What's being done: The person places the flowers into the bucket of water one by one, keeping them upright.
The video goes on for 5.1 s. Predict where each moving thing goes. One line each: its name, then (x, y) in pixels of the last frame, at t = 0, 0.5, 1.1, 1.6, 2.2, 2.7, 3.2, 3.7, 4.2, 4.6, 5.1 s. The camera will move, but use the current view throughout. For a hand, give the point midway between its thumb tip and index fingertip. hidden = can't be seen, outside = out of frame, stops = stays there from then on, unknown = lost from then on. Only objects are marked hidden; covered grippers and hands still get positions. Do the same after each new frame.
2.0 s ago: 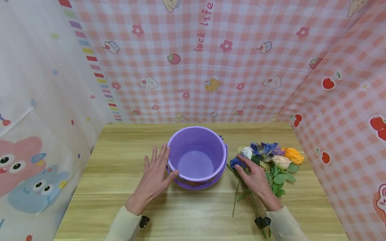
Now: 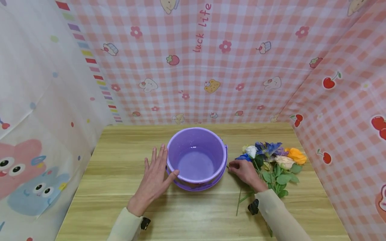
blue rose: (228, 167) (228, 167) (230, 158) (230, 150) (234, 137) (240, 130) (244, 122) (241, 113) (231, 102) (221, 98) (209, 106)
right hand: (226, 164) (227, 167) (230, 164) (234, 160) (237, 152) (240, 147) (241, 140) (238, 133) (228, 127) (218, 124) (208, 128)

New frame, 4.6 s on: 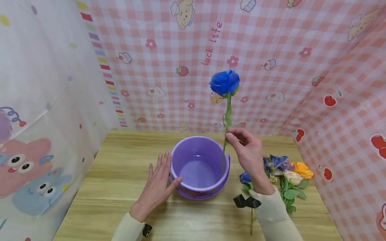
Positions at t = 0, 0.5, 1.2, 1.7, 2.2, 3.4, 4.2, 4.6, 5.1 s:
blue rose: (229, 108) (217, 115) (206, 126) (198, 131) (193, 137) (183, 145) stops
right hand: (224, 133) (214, 136) (206, 144) (202, 148) (198, 151) (194, 155) (207, 149) (227, 150) (251, 157)

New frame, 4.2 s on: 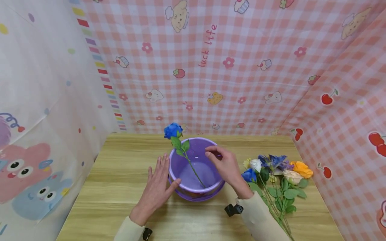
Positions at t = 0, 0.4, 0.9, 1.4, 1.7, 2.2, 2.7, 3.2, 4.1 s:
blue iris: (273, 163) (273, 163) (273, 163) (273, 163) (273, 163) (273, 163) (273, 163) (272, 164) (282, 153)
right hand: (205, 150) (225, 151) (250, 157) (268, 163) (272, 167) (272, 175) (271, 178) (271, 179) (277, 167)

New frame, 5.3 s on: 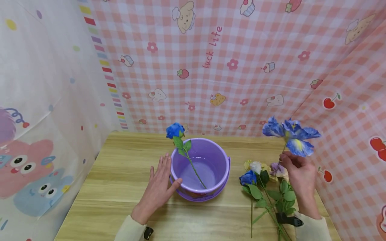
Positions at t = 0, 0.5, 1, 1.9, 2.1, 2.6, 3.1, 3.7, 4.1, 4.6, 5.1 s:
blue iris: (287, 139) (283, 132) (276, 123) (237, 118) (229, 119) (212, 123) (201, 128) (196, 132) (190, 134) (187, 137) (189, 140)
right hand: (277, 153) (270, 147) (260, 139) (228, 135) (222, 135) (209, 138) (201, 141) (198, 145) (195, 145) (194, 149) (193, 152)

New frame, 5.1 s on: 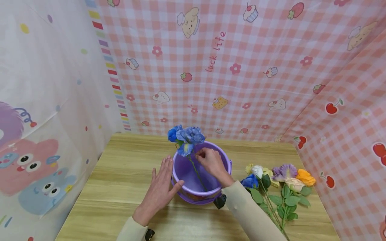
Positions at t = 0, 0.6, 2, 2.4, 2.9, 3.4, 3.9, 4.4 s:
blue iris: (191, 142) (200, 142) stops
right hand: (195, 154) (206, 153) (262, 164) (265, 172) (266, 184) (265, 192) stops

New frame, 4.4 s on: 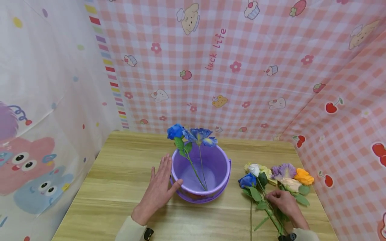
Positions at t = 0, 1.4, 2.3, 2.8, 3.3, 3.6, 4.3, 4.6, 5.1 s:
white rose: (258, 180) (266, 165) (261, 146) (253, 132) (241, 120) (232, 116) (205, 116) (196, 123) (190, 132)
right hand: (262, 193) (264, 176) (257, 157) (247, 144) (235, 135) (228, 132) (204, 131) (196, 136) (192, 144)

